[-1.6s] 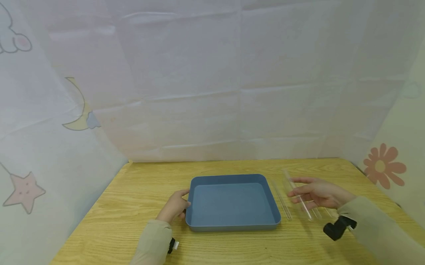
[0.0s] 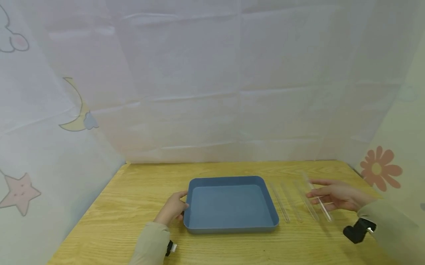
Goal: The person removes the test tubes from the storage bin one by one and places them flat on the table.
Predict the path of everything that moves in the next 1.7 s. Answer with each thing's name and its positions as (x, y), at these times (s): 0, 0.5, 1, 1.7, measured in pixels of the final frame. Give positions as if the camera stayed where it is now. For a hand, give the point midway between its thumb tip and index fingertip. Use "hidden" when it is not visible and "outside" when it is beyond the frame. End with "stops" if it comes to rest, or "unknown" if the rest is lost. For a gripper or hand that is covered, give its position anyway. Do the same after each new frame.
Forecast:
clear test tube: (316, 196) (324, 197) (329, 196) (332, 197)
right hand: (316, 188) (324, 188) (326, 189) (333, 191)

